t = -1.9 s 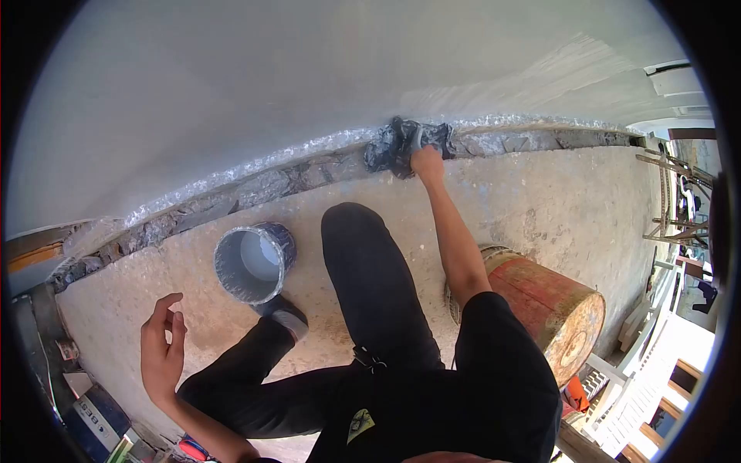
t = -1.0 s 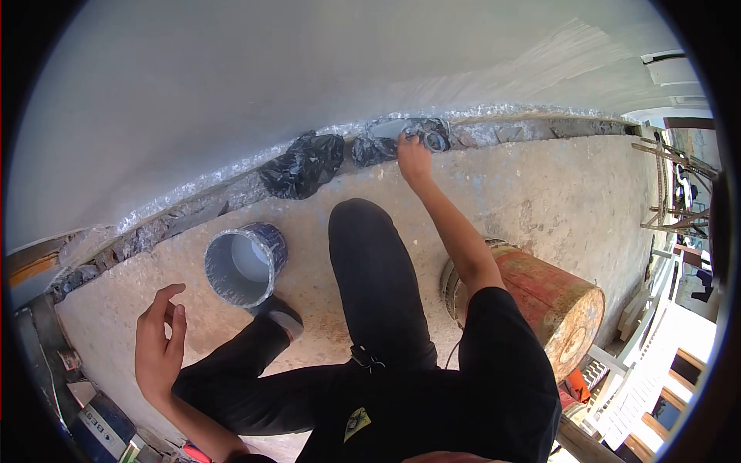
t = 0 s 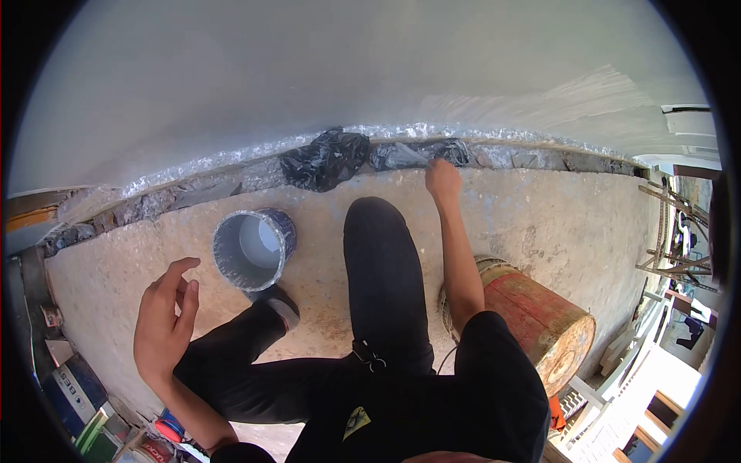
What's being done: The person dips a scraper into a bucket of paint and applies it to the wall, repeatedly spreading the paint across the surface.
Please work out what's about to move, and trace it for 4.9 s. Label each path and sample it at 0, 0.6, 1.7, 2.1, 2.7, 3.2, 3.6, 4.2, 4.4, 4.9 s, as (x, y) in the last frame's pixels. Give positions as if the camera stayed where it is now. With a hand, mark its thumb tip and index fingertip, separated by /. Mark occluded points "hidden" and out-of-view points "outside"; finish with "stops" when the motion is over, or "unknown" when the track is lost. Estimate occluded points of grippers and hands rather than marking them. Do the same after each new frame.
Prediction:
wide gray paintbrush: (415, 157) hidden (339, 123) (412, 138) (423, 114) (411, 123) (420, 125) (460, 111) (446, 118) (464, 115)
left hand: (193, 284)/(195, 267) (149, 285)/(146, 269) (139, 273)/(145, 261) (169, 255)/(175, 244) (180, 250)/(187, 242) (180, 254)/(187, 244) (184, 251)/(191, 242) (185, 248)/(190, 242) (188, 252)/(193, 245) (188, 256)/(193, 248)
right hand: (430, 167)/(432, 165) (248, 247)/(248, 241) (364, 155)/(352, 156) (417, 152)/(413, 156) (424, 135)/(417, 141) (414, 139)/(408, 148) (421, 142)/(416, 151) (462, 133)/(454, 143) (446, 135)/(439, 144) (471, 127)/(466, 140)

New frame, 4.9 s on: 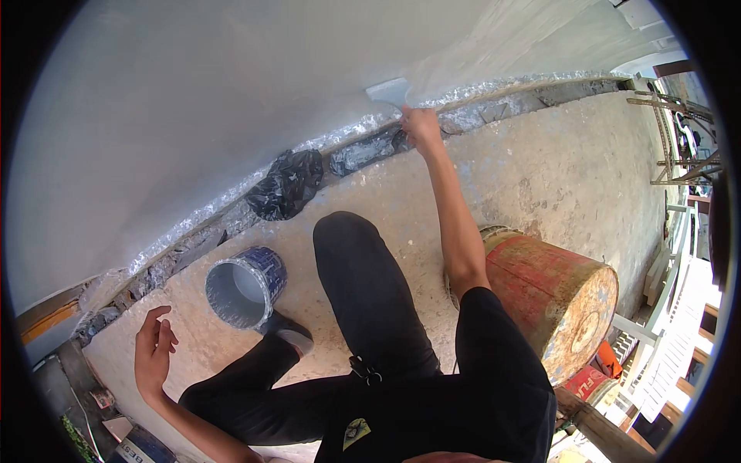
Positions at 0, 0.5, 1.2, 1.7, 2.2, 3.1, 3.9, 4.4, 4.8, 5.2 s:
wide gray paintbrush: (391, 94) (396, 116) (405, 103) (416, 85) (414, 112) (232, 301) (240, 298) (204, 283) (213, 213) (185, 201)
left hand: (165, 320)/(171, 312) (168, 317)/(173, 308) (173, 316)/(179, 307) (170, 314)/(175, 305) (163, 323)/(167, 313) (135, 334)/(138, 328) (127, 340)/(135, 336) (126, 345)/(133, 343) (125, 316)/(131, 317) (122, 317)/(126, 315)
right hand: (404, 103)/(403, 118) (403, 127)/(404, 139) (412, 119)/(409, 132) (426, 102)/(424, 116) (417, 127)/(415, 139) (232, 296)/(234, 278) (234, 290)/(236, 280) (219, 283)/(233, 286) (213, 215)/(214, 219) (193, 215)/(195, 218)

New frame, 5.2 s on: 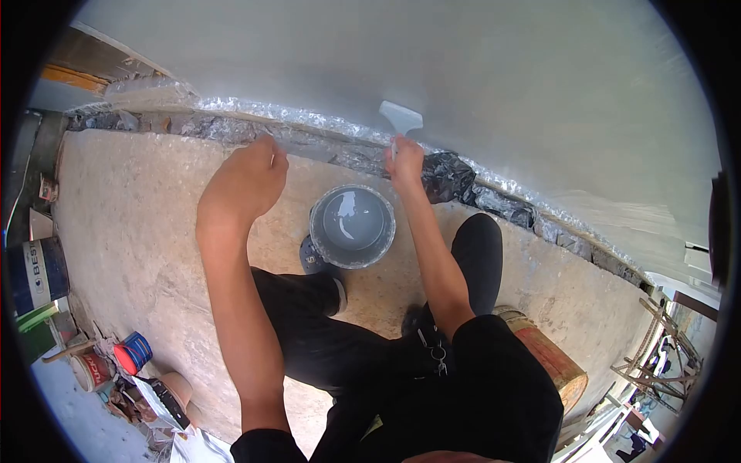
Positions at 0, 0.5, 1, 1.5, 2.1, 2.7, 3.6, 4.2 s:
wide gray paintbrush: (402, 119) (411, 139) (431, 136) (451, 141) (547, 221) (552, 210) (553, 208) (587, 208)
left hand: (278, 150)/(267, 152) (295, 165)/(286, 167) (319, 181)/(310, 180) (331, 187)/(323, 184) (342, 188)/(338, 188) (278, 198)/(275, 202) (293, 192)/(286, 194) (306, 180)/(303, 184)
right hand: (397, 136)/(393, 139) (409, 141)/(404, 143) (427, 140)/(419, 148) (448, 151)/(442, 156) (547, 233)/(539, 235) (552, 221)/(545, 226) (553, 221)/(545, 226) (582, 223)/(574, 228)

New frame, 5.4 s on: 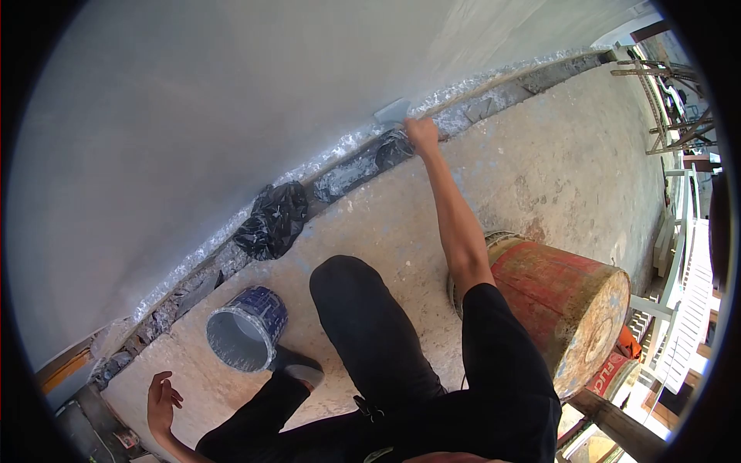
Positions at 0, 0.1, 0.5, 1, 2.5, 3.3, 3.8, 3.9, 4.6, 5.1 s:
wide gray paintbrush: (395, 113) (394, 103) (384, 126) (402, 102) (508, 227) (555, 191) (409, 142) (399, 137) (406, 185) (451, 162)
small blue paint bucket: (245, 331) (245, 331) (245, 331) (245, 331) (245, 331) (245, 331) (245, 331) (245, 331) (228, 356) (220, 367)
large worn red bucket: (558, 308) (558, 308) (558, 308) (558, 308) (596, 281) (608, 266) stops
left hand: (165, 379)/(171, 375) (167, 379)/(172, 375) (163, 381)/(169, 377) (154, 369)/(160, 363) (172, 361)/(177, 355) (180, 434)/(184, 430) (207, 386)/(211, 380) (201, 369)/(207, 362) (213, 381)/(221, 377) (204, 371)/(207, 370)
right hand: (406, 118)/(415, 129) (410, 117)/(410, 133) (395, 138)/(396, 155) (412, 130)/(405, 145) (518, 256)/(522, 254) (558, 216)/(559, 216) (445, 178)/(443, 166) (440, 174)/(440, 160) (440, 228)/(446, 216) (490, 231)/(494, 221)

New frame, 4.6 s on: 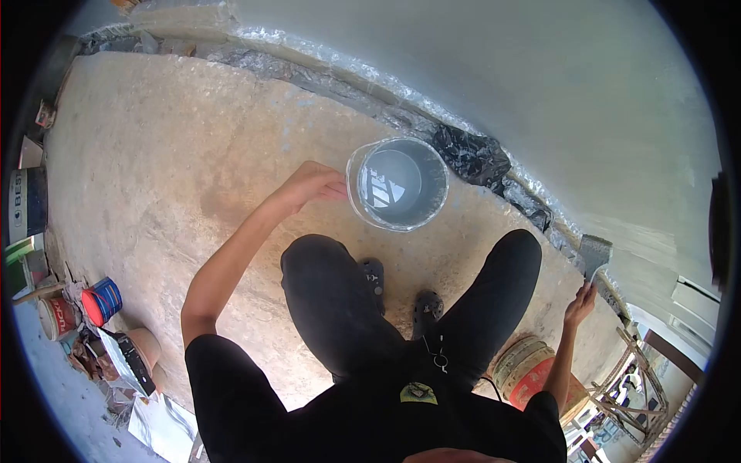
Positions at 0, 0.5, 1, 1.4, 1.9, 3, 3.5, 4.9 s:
wide gray paintbrush: (594, 256) (623, 271) (612, 343) (629, 324) (560, 304) (532, 276) (669, 212) (602, 171)
small blue paint bucket: (399, 184) (419, 188) (522, 237) (542, 275) (532, 275) (522, 267) stops
left hand: (340, 176)/(348, 185) (410, 171)/(410, 174) (560, 247)/(554, 245) (569, 288)/(564, 279) (549, 266)/(547, 259) (474, 230)/(470, 229) (468, 220)/(458, 220) (452, 213)/(443, 214)
right hand: (589, 283)/(587, 281) (613, 300)/(610, 300) (598, 361)/(593, 360) (622, 349)/(616, 351) (569, 319)/(567, 320) (543, 288)/(537, 291) (658, 234)/(647, 230) (598, 185)/(586, 191)

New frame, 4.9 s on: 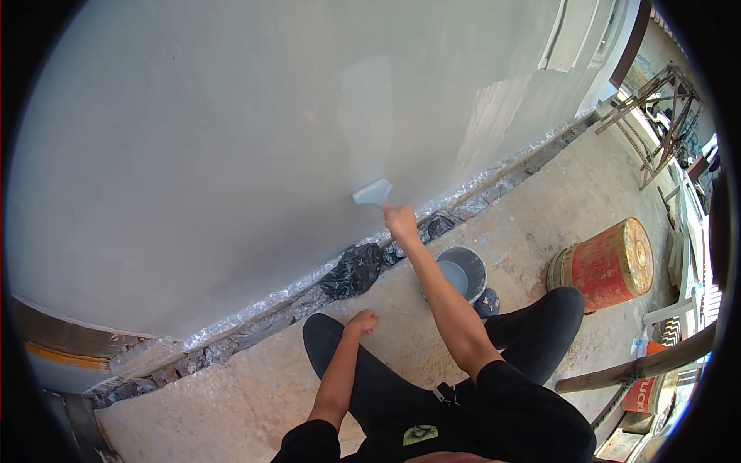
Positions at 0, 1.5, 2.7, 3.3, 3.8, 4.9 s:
wide gray paintbrush: (374, 194) (338, 227) (263, 191) (334, 180) (402, 206) (452, 116)
left hand: (376, 318)/(375, 324) (386, 313)/(382, 319) (371, 320)/(368, 325) (382, 319)/(380, 323) (392, 316)/(389, 316) (414, 246)/(395, 238)
right hand: (384, 204)/(386, 218) (348, 241)/(348, 251) (281, 223)/(283, 237) (354, 199)/(355, 218) (410, 214)/(409, 227) (467, 134)/(466, 151)

